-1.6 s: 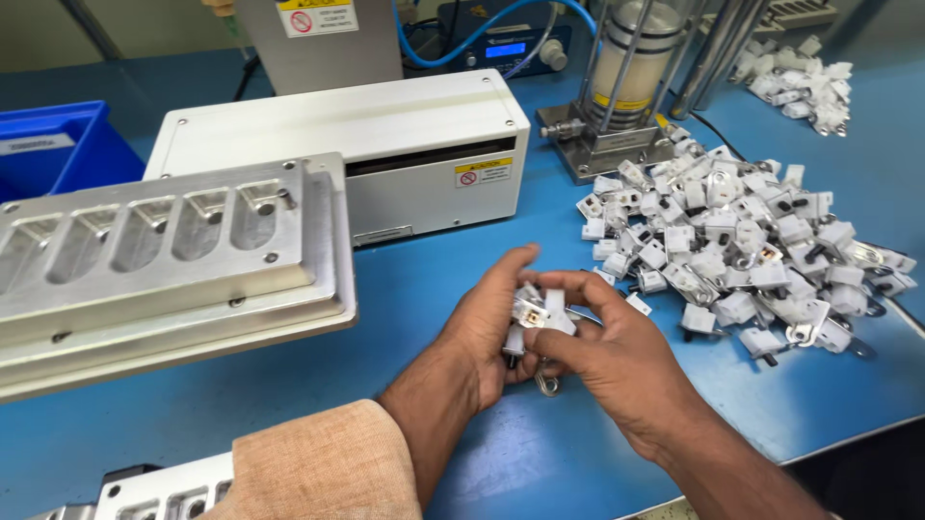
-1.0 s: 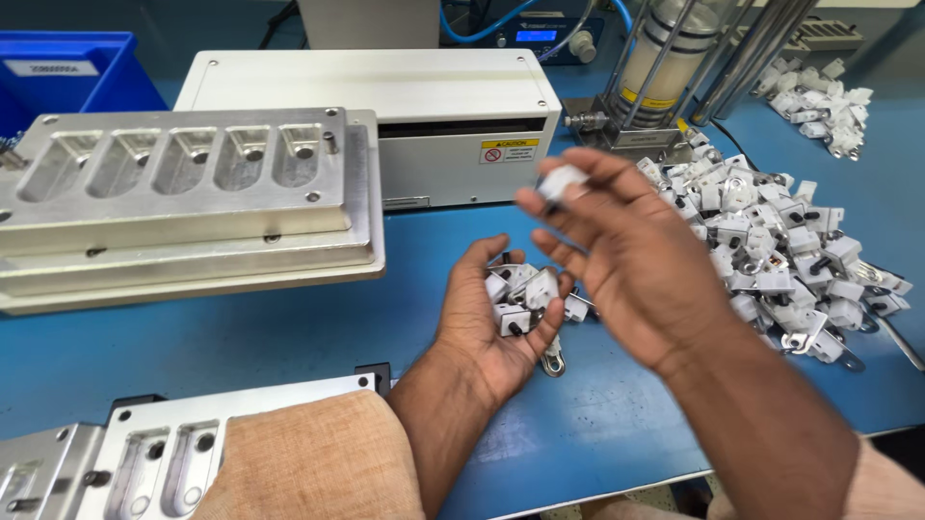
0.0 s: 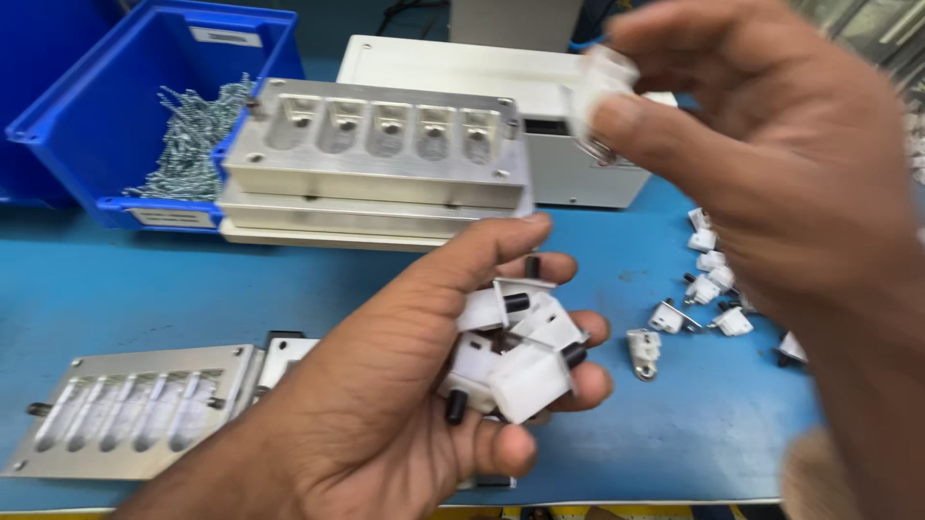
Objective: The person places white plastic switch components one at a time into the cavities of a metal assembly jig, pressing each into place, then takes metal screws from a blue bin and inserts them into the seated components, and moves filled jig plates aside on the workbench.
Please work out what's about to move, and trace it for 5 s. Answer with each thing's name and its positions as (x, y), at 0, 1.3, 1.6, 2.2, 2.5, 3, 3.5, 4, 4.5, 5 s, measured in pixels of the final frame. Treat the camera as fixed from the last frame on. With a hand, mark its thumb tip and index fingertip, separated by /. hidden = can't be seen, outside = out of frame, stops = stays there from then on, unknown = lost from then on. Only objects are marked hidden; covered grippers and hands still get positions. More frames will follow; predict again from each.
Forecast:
handful of white plastic switches: (513, 354) (285, 284) (296, 295) (102, 247) (168, 314) (241, 247) (275, 291) (296, 262) (263, 271) (267, 300)
white plastic switch: (600, 94) hidden hidden (482, 115) stops
white plastic switch: hidden (457, 164) (434, 198) (670, 25) (509, 82) (445, 107) stops
white plastic switch: hidden hidden hidden hidden hidden (263, 211) (449, 46) (362, 104) stops
white plastic switch: hidden hidden hidden hidden hidden hidden hidden (300, 281) (298, 218) (292, 139)
left hand: (513, 215)/(555, 269) (285, 131)/(383, 198) (315, 156)/(387, 213) (44, 146)/(148, 183) (137, 212)/(206, 241) (188, 136)/(303, 141) (240, 178)/(279, 225) (240, 159)/(338, 230) (191, 119)/(326, 173) (251, 162)/(312, 179)
right hand: (611, 132)/(627, 59) (452, 197)/(462, 112) (461, 216)/(468, 203) (626, 31)/outside (526, 103)/(540, 52) (410, 178)/(397, 111) (438, 57)/outside (373, 247)/(369, 173) (350, 228)/(350, 159) (317, 198)/(314, 107)

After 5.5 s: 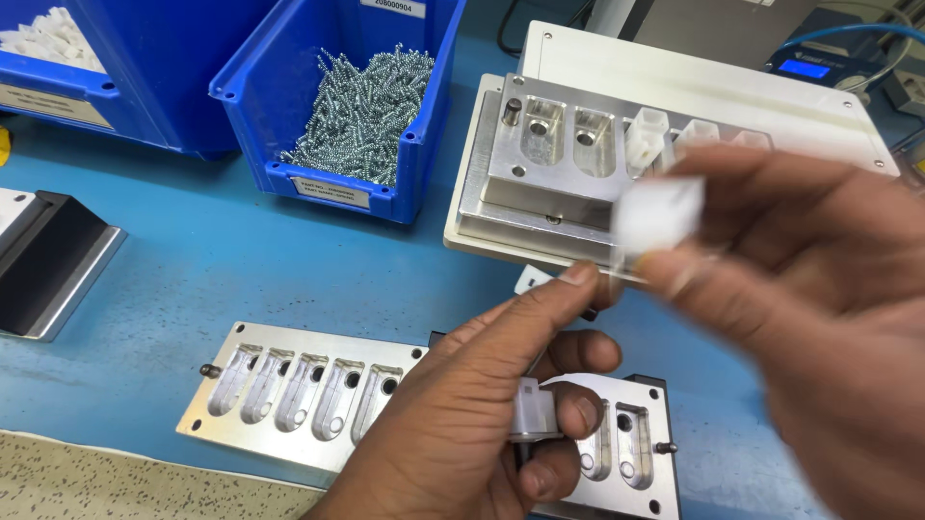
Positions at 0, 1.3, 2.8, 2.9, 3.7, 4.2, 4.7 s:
white plastic switch: (658, 220) hidden (608, 135) stops
white plastic switch: (538, 285) (562, 102) (558, 124) stops
white plastic switch: hidden (410, 336) (390, 365) (483, 342) (424, 397) (468, 399) (471, 397)
white plastic switch: hidden hidden hidden hidden (773, 385) (507, 409) (512, 406)
left hand: (576, 272)/(598, 306) (419, 287)/(404, 251) (384, 348)/(360, 317) (470, 337)/(463, 296) (433, 425)/(421, 361) (476, 431)/(498, 360) (490, 444)/(499, 366)
right hand: (672, 267)/(686, 183) (565, 134)/(580, 90) (777, 2)/outside (797, 18)/outside (751, 402)/(761, 364) (514, 434)/(535, 382) (673, 407)/(690, 369)

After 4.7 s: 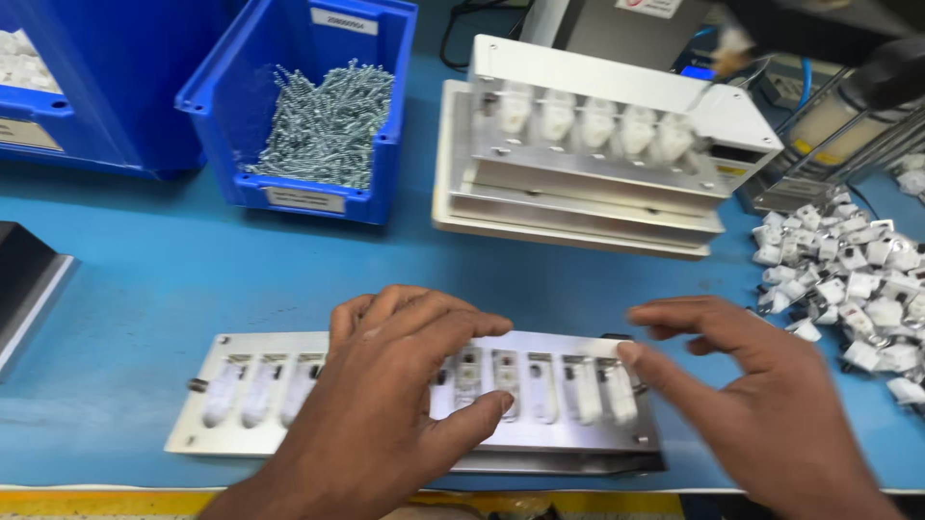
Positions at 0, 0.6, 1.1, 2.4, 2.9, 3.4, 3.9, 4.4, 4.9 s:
white plastic switch: hidden (769, 362) outside (548, 371) stops
white plastic switch: hidden hidden (752, 339) (552, 399) (577, 408) (581, 368) (582, 374) stops
white plastic switch: hidden hidden hidden (507, 429) (540, 422) (590, 381) (645, 335) (608, 370) (613, 376)
left hand: (495, 408)/(492, 339) (806, 342)/(782, 281) (759, 357)/(734, 320) (585, 409)/(557, 412) (625, 481)/(579, 397) (553, 394)/(531, 369) (603, 322)/(549, 315) (532, 269)/(532, 296) (618, 297)/(597, 323)
right hand: (642, 361)/(650, 328) (754, 378)/(746, 353) outside/(923, 517) (614, 410)/(597, 364) (600, 443)/(589, 383) (585, 388)/(584, 334) (626, 370)/(634, 314) (603, 397)/(608, 344) (600, 392)/(606, 348)

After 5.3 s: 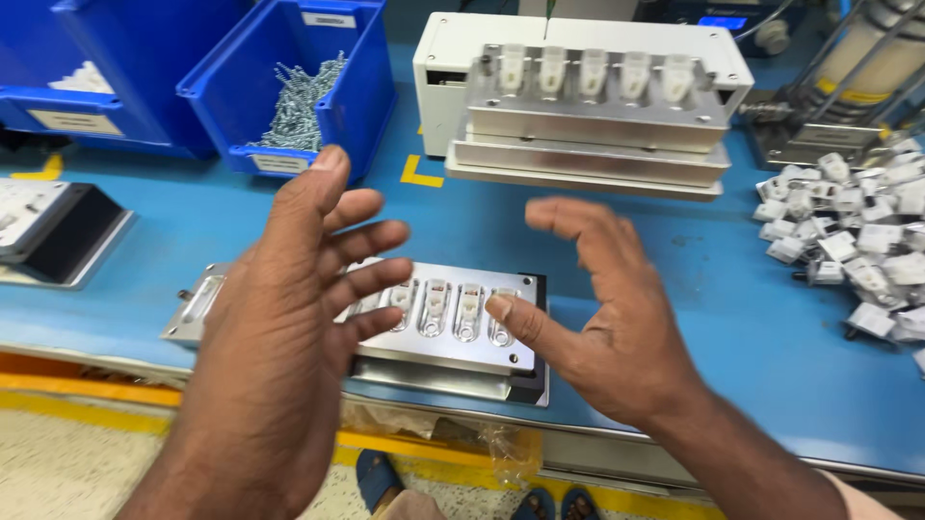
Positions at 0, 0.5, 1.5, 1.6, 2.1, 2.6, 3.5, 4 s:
five-cavity metal jig plate: (594, 87) (594, 87) (594, 87) (594, 87) (594, 87) (522, 128) (185, 336) (191, 472)
five-cavity metal jig plate: (434, 313) (434, 313) (434, 313) (434, 313) (424, 327) (657, 369) (563, 39) (502, 57)
white plastic switch: (676, 77) (676, 77) (676, 77) (676, 77) (676, 77) (676, 77) (229, 301) (233, 443)
white plastic switch: (634, 75) (634, 75) (634, 75) (634, 75) (634, 75) (634, 75) (178, 323) (184, 483)
white plastic switch: (594, 72) (594, 72) (594, 72) (594, 72) (594, 72) (435, 164) (127, 342) (129, 513)
white plastic switch: (366, 289) (366, 289) hidden hidden hidden (618, 341) (499, 21) (440, 46)
white plastic switch: (400, 299) (400, 299) hidden hidden hidden (661, 352) (536, 26) (474, 44)
white plastic switch: (435, 303) (435, 303) hidden hidden (412, 323) (698, 367) (579, 34) (511, 44)
white plastic switch: (470, 308) (470, 308) (470, 308) (463, 309) (434, 313) (477, 250) (616, 43) (549, 42)
white plastic switch: (504, 311) (504, 311) (504, 311) (498, 311) (472, 314) hidden hidden hidden
left hand: (351, 175)/(371, 208) (395, 386)/(362, 252) (384, 469)/(396, 316) (382, 445)/(371, 298) (387, 207)/(345, 32) (518, 177)/(486, 59) (208, 348)/(195, 279) (158, 500)/(144, 435)
right hand: (493, 313)/(529, 217) (499, 458)/(504, 362) (463, 438)/(534, 329) (510, 437)/(533, 342) (469, 395)/(474, 270) (660, 434)/(660, 310) (588, 204)/(609, 56) (562, 144)/(551, 29)

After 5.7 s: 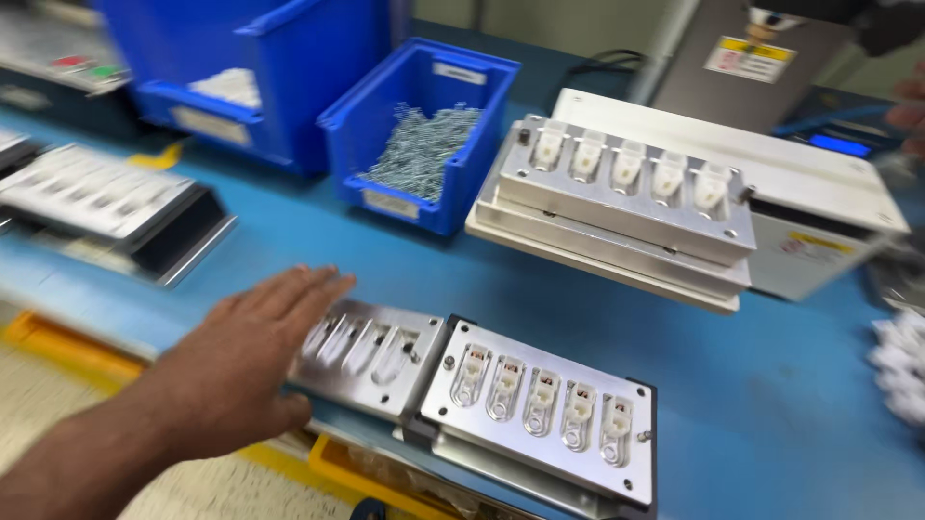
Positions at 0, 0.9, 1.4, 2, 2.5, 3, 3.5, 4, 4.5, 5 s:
five-cavity metal jig plate: (361, 354) outside (736, 473) (812, 497) stops
handful of white plastic switches: hidden hidden hidden hidden hidden outside (910, 345) (730, 492) (754, 518) (722, 517)
white plastic switch: hidden hidden hidden hidden outside outside outside (796, 502) (808, 510) (822, 519)
white plastic switch: hidden hidden hidden hidden hidden hidden hidden hidden outside (764, 487)
left hand: (329, 402)/(357, 282) outside/(662, 461) outside/(648, 396) outside outside outside (898, 289)/(902, 308) (774, 430)/(776, 463) (826, 483)/(795, 481) (744, 449)/(782, 482)
right hand: (911, 63)/(891, 63) outside outside/(718, 426) outside outside outside outside outside/(815, 501) outside/(849, 460) outside/(774, 475)

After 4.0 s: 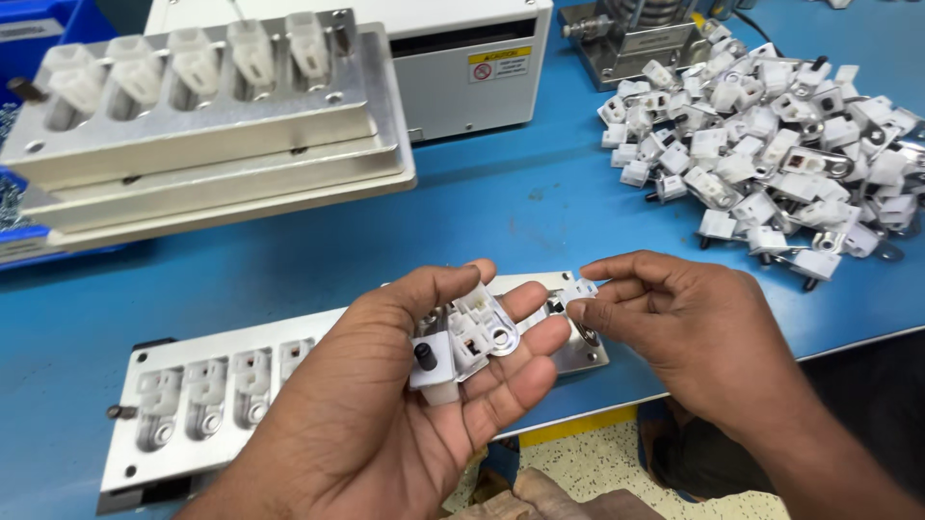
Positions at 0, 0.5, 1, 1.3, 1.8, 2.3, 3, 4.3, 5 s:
handful of white plastic switches: (462, 341) (501, 346) (475, 363) (475, 326) (522, 340) (497, 384) hidden hidden hidden
white plastic switch: (575, 295) (569, 301) (562, 309) stops
white plastic switch: hidden (516, 340) (538, 301) (531, 313) stops
white plastic switch: hidden hidden (494, 356) (484, 300) (548, 283) (537, 295) hidden hidden hidden
white plastic switch: hidden hidden hidden hidden hidden hidden hidden (742, 164) (440, 315)
left hand: (466, 265)/(503, 287) (529, 285)/(533, 289) (464, 293)/(518, 299) (442, 273)/(465, 269) (503, 273)/(534, 278) (516, 338)/(513, 336) (450, 285)/(478, 290) (479, 320)/(490, 334) (418, 356)/(375, 328)
right hand: (591, 311)/(593, 283) (568, 328)/(556, 247) (558, 332)/(550, 283) (553, 320)/(548, 260) (579, 286)/(564, 259) (547, 315)/(550, 277) (485, 348)/(497, 262) (735, 173)/(759, 141) (447, 348)/(446, 295)

